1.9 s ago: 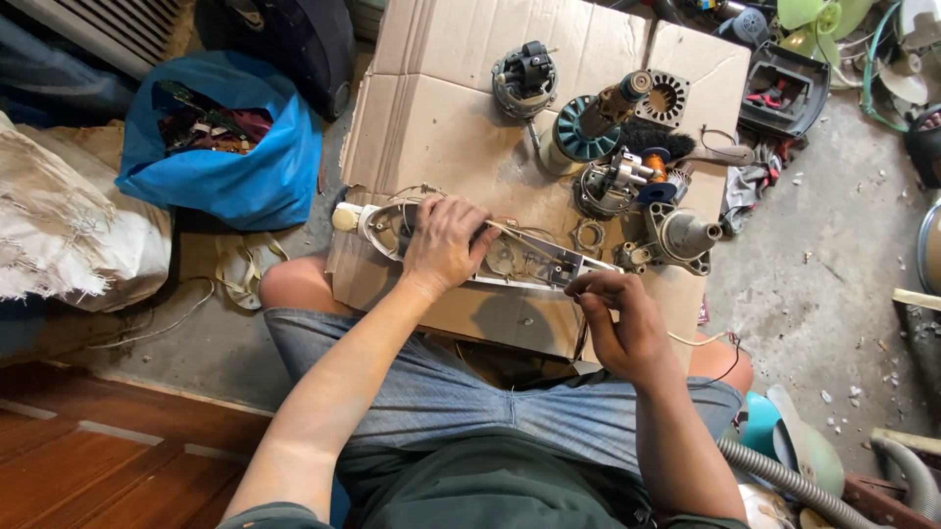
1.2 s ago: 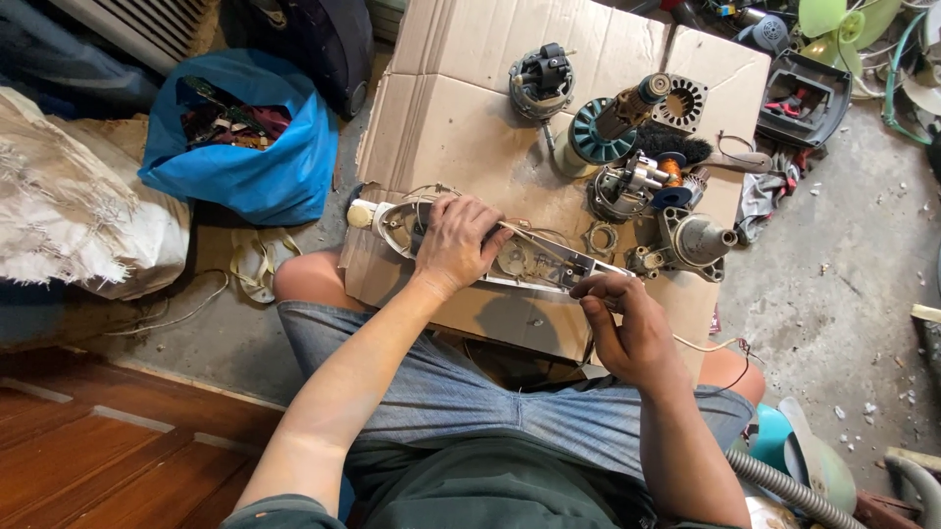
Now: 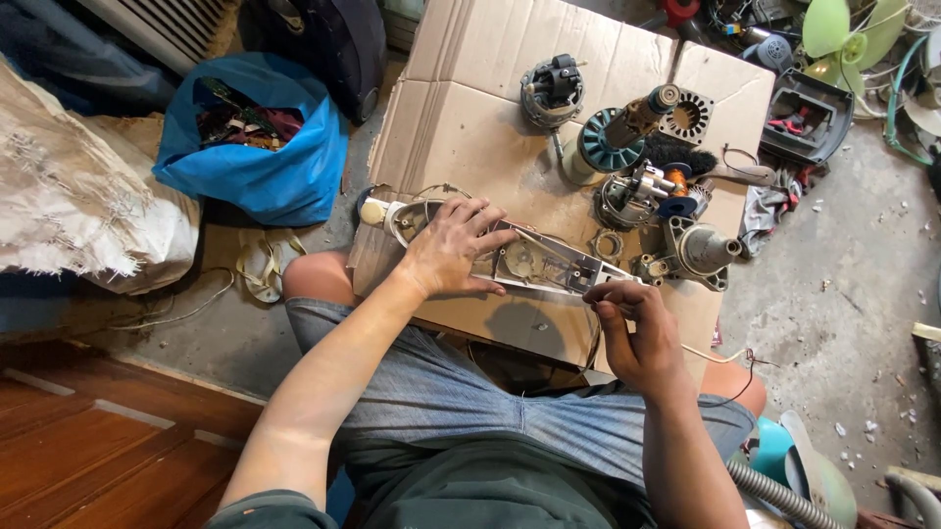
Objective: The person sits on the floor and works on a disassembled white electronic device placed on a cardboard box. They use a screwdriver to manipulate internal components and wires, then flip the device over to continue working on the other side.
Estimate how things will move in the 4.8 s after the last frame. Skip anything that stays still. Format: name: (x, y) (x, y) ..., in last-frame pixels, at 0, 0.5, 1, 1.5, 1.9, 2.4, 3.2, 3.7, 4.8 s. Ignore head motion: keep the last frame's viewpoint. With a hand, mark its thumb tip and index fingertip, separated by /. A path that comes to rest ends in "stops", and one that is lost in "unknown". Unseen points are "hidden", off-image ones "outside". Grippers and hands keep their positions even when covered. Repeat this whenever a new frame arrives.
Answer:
thin screwdriver with red cap: (582, 295) (587, 292) (589, 294) (590, 289) (582, 286) (569, 277) (582, 287) (579, 298) (588, 291)
right hand: (604, 299)/(608, 299) (595, 300)/(602, 297) (596, 298)/(601, 296) (601, 294)/(605, 291) (603, 290)/(591, 296) (569, 271)/(547, 274) (552, 328)/(582, 281) (562, 328)/(576, 306) (579, 312)/(596, 291)

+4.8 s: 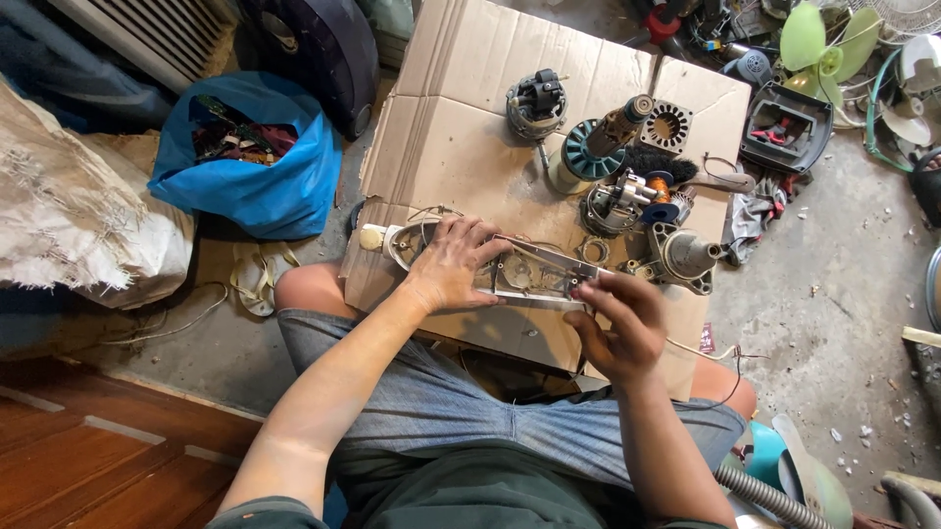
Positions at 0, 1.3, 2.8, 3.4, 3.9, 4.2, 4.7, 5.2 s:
thin screwdriver with red cap: (573, 289) (575, 281) (615, 237) (584, 275) (552, 264) (569, 264) (566, 270) (550, 270)
left hand: (495, 304)/(507, 246) (491, 302)/(505, 247) (496, 304)/(507, 246) (494, 306)/(506, 235) (502, 312)/(508, 243) (509, 270)/(507, 235) (514, 259)/(511, 232) (513, 243)/(508, 238)
right hand: (565, 310)/(581, 289) (577, 290)/(583, 275) (626, 242)/(641, 232) (618, 294)/(631, 283) (562, 276)/(572, 273) (607, 284)/(618, 275) (603, 289)/(612, 280) (581, 291)/(591, 287)

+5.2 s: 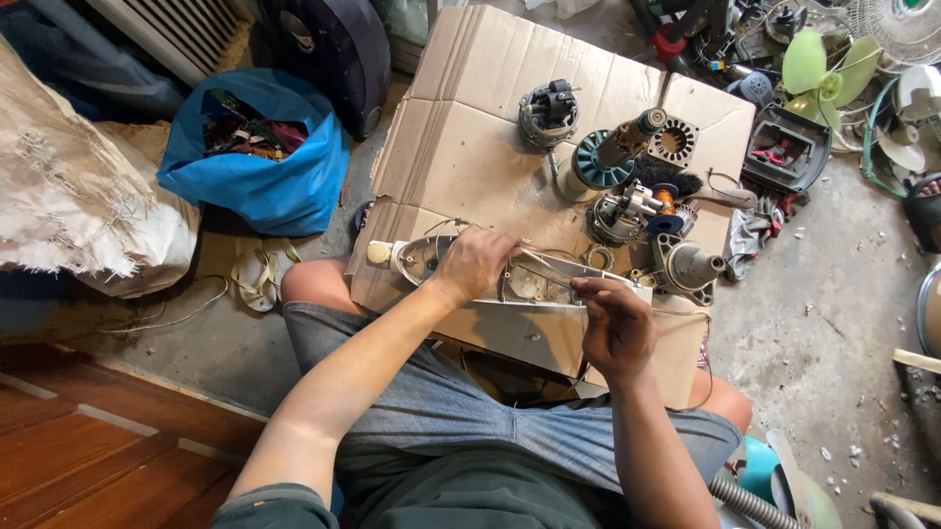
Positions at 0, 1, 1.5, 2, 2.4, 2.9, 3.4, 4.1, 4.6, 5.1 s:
thin screwdriver with red cap: (560, 278) (556, 272) (549, 269) (549, 268) (550, 266) (547, 269) (543, 264) (532, 259) (522, 258) (527, 253)
left hand: (520, 249)/(515, 244) (510, 281)/(512, 243) (502, 266)/(508, 241) (491, 257)/(503, 221) (485, 238)/(500, 212) (514, 275)/(510, 242) (509, 272)/(509, 241) stops
right hand: (590, 300)/(599, 297) (579, 293)/(589, 293) (569, 278)/(580, 277) (572, 273)/(582, 271) (572, 272)/(583, 270) (568, 280)/(580, 276) (564, 277)/(576, 274) (568, 268)/(555, 262) (558, 230)/(560, 274) (541, 246)/(554, 241)

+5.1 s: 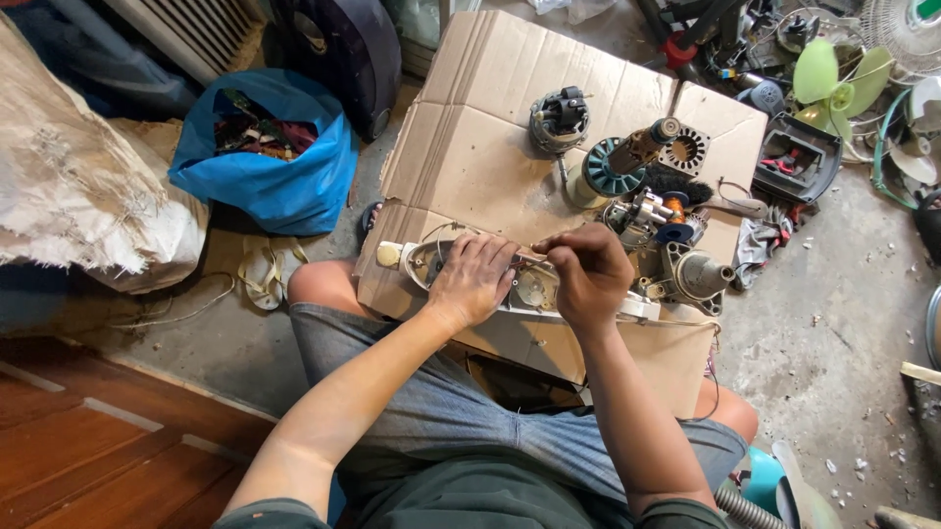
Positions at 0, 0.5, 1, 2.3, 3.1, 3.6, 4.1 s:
thin screwdriver with red cap: (537, 257) (547, 255) (538, 263) (547, 266) (547, 268) (558, 270) (557, 270)
right hand: (551, 251)/(563, 246) (573, 241)/(559, 228) (549, 274)/(551, 261) (563, 275)/(575, 247) (569, 279)/(576, 254) (584, 277)/(592, 255) (582, 278)/(585, 261)

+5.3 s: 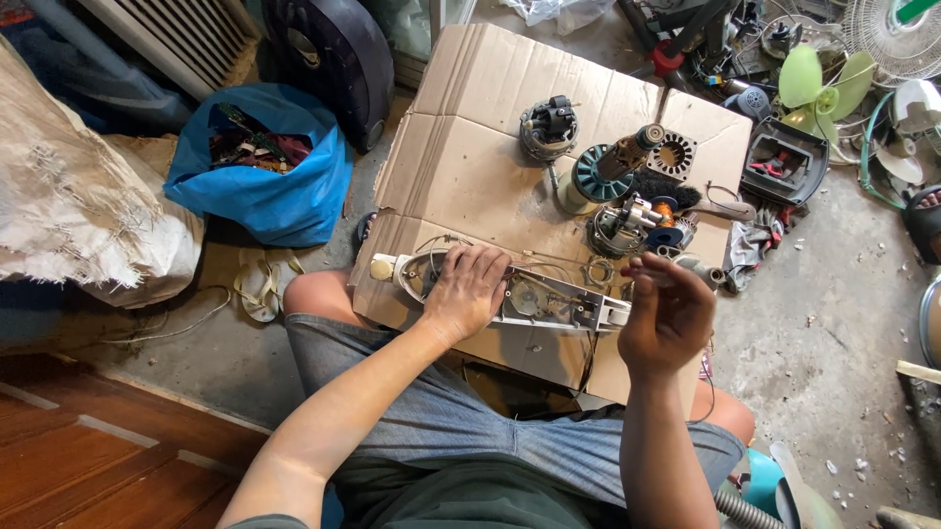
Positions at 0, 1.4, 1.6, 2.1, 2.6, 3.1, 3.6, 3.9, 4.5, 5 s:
thin screwdriver with red cap: (626, 269) (604, 252) (602, 257) (604, 258) (606, 256) (607, 254) (615, 252) (620, 251) (610, 255) (609, 257)
right hand: (645, 278)/(670, 266) (622, 263)/(642, 267) (613, 263)/(635, 268) (613, 263)/(634, 268) (623, 259)/(643, 265) (624, 256)/(648, 268) (633, 255)/(650, 277) (637, 254)/(657, 277) (616, 261)/(638, 271) (616, 265)/(637, 275)

